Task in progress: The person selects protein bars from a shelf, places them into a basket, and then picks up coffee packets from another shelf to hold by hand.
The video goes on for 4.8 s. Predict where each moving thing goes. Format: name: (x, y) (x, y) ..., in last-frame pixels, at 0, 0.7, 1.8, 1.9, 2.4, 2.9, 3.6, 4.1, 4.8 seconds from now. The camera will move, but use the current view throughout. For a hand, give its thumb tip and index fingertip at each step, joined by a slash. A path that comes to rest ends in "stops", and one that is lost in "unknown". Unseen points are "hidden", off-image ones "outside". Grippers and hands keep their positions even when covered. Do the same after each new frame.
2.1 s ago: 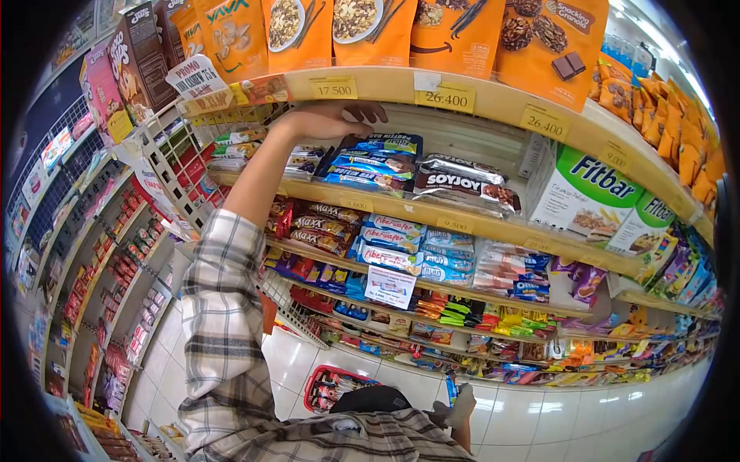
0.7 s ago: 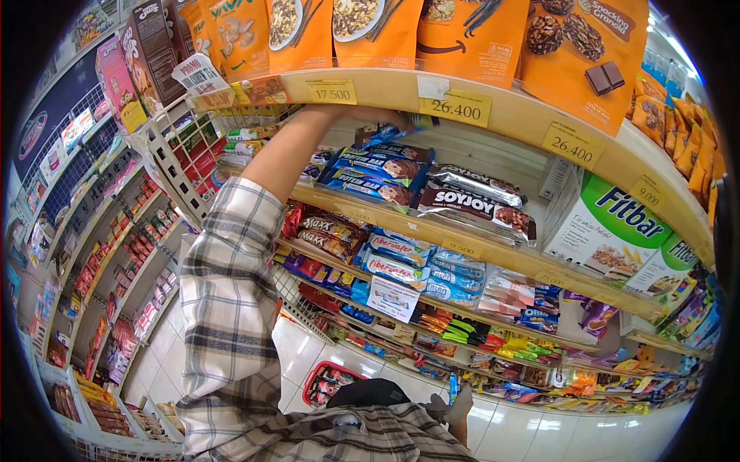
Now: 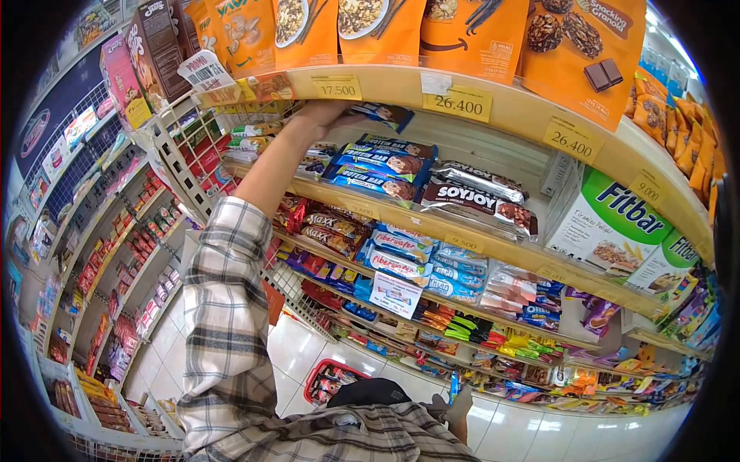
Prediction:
grey cloth: (456, 408) (450, 411) (324, 441) (327, 439) (314, 427) (341, 413) (381, 398) (388, 391) (347, 409)
blue protein bar: (382, 113) (395, 140) stops
blue protein bar: (454, 386) (451, 390) (293, 427) (301, 432) (306, 417) (324, 404) (322, 175) (349, 169) (371, 347)
left hand: (364, 92)/(362, 86) (369, 125)/(356, 118) (299, 410)/(300, 405) (308, 417)/(311, 411) (314, 401)/(315, 399) (325, 388)/(335, 384) (282, 158)/(290, 147) (299, 142)/(301, 135) (331, 370)/(328, 356)
right hand: (453, 388)/(460, 388) (468, 384)/(454, 387) (335, 438)/(333, 420) (325, 429)/(329, 414) (311, 418)/(316, 410) (344, 402)/(340, 395) (394, 384)/(391, 381) (405, 377)/(399, 374) (357, 366)/(365, 352)

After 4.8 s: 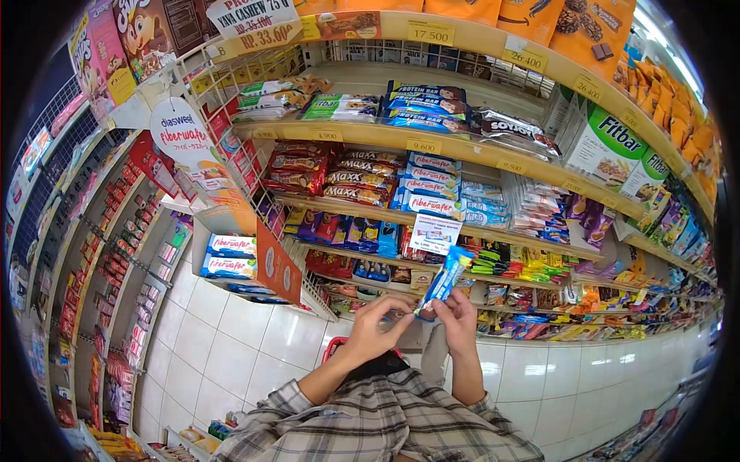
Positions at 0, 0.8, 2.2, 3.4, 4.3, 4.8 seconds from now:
grey cloth: (435, 352) (446, 352) (430, 373) hidden (413, 398) (407, 443)
blue protein bar: (444, 281) (421, 181) hidden hidden hidden hidden
blue protein bar: hidden hidden hidden (362, 340) (349, 370) (369, 353)
left hand: (411, 316)/(405, 302) (406, 195)/(408, 167) (380, 314)/(378, 311) (365, 343)/(364, 339) (348, 350)/(356, 356) (377, 354)/(368, 354)
right hand: (433, 305)/(434, 290) (478, 309)/(478, 299) (447, 357)/(452, 352) outside (429, 413)/(428, 411) (430, 452)/(426, 453)

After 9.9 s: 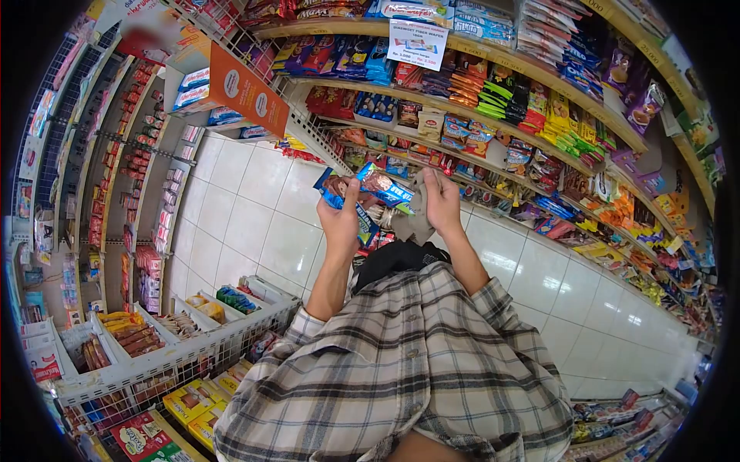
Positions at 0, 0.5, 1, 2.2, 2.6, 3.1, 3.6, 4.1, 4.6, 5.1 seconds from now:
grey cloth: (415, 216) (424, 195) (387, 189) (444, 200) (440, 221) (453, 202) (380, 188) (408, 207) (432, 184) (415, 214)
blue protein bar: (346, 204) (359, 202) (361, 203) (367, 227) (348, 204) (354, 200) (359, 202) (361, 209) (352, 201) (343, 208)
blue protein bar: (385, 187) (385, 191) (383, 236) (395, 183) (410, 186) (402, 180) (387, 229) (390, 202) (397, 184) (391, 199)
left hand: (354, 180)/(355, 182) (382, 183)/(376, 183) (370, 192)/(381, 188) (375, 235)/(370, 219) (371, 195)/(367, 189) (380, 192)/(375, 188) (380, 195)/(381, 191) (384, 201)/(379, 198) (376, 189)/(373, 185) (369, 198)/(364, 200)
right hand: (425, 171)/(420, 182) (402, 206)/(413, 199) (388, 212)/(396, 194) (435, 172)/(433, 161) (453, 173)/(451, 170) (460, 165)/(464, 163) (378, 187)/(382, 176) (418, 175)/(421, 168) (459, 160)/(449, 156) (434, 159)/(430, 161)

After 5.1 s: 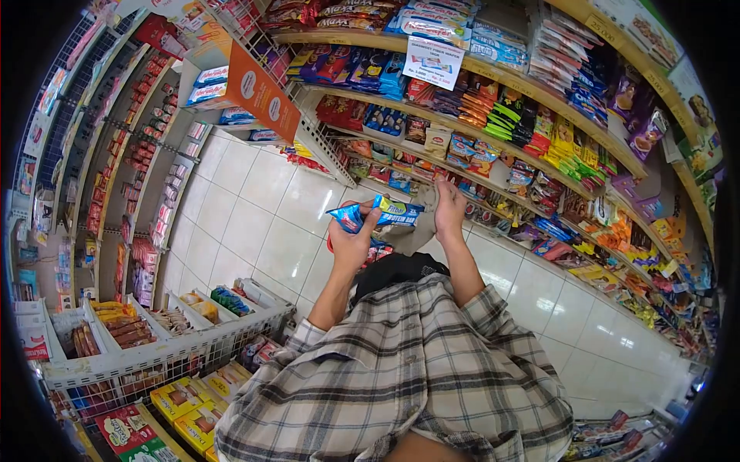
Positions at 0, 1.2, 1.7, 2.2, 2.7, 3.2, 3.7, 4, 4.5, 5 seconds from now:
grey cloth: (419, 229) (325, 152) (348, 157) (321, 233) (355, 217) (440, 159) (437, 179) (448, 183) (463, 177) (462, 180)
blue protein bar: (350, 218) (313, 172) (293, 179) (295, 198) (317, 165) (286, 2) outside outside outside outside
blue protein bar: (398, 213) (338, 166) (338, 184) (346, 207) (366, 209) (378, 9) outside outside outside outside
left hand: (376, 210)/(371, 211) (333, 172)/(328, 164) (307, 188)/(308, 171) (308, 210)/(305, 181) (326, 180)/(341, 156) outside outside outside outside outside
right hand: (441, 176)/(436, 178) (321, 150)/(332, 147) (341, 131)/(353, 126) (311, 199)/(321, 194) (339, 196)/(342, 187) (450, 130)/(443, 132) (445, 144)/(436, 150) (461, 151)/(453, 155) (478, 149)/(472, 152) (475, 156)/(471, 157)

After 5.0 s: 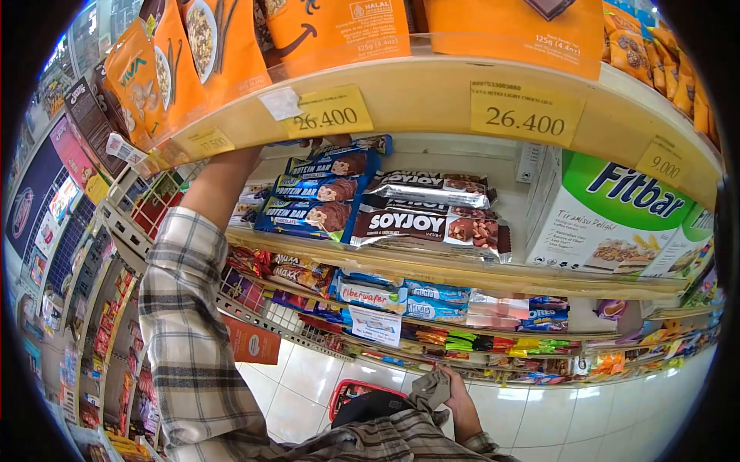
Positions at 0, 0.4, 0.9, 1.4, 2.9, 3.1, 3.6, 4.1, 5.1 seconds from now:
grey cloth: (429, 390) (434, 388) (435, 392) (434, 394) outside outside outside outside (353, 445)
blue protein bar: (283, 144) (290, 142) (296, 139) (337, 138) hidden hidden hidden hidden hidden
blue protein bar: hidden hidden hidden hidden hidden hidden (389, 395) (387, 394) (364, 436)
left hand: (285, 102)/(294, 98) (298, 106)/(307, 102) (305, 110)/(314, 107) (323, 119)/(334, 116) (344, 438)/(349, 435) (341, 438)/(342, 435) (384, 397)/(385, 392) stops
right hand: (441, 365)/(437, 367) (447, 362)/(439, 365) (453, 367)/(445, 370) (452, 369)/(444, 372) outside outside outside outside (364, 441)/(363, 439)

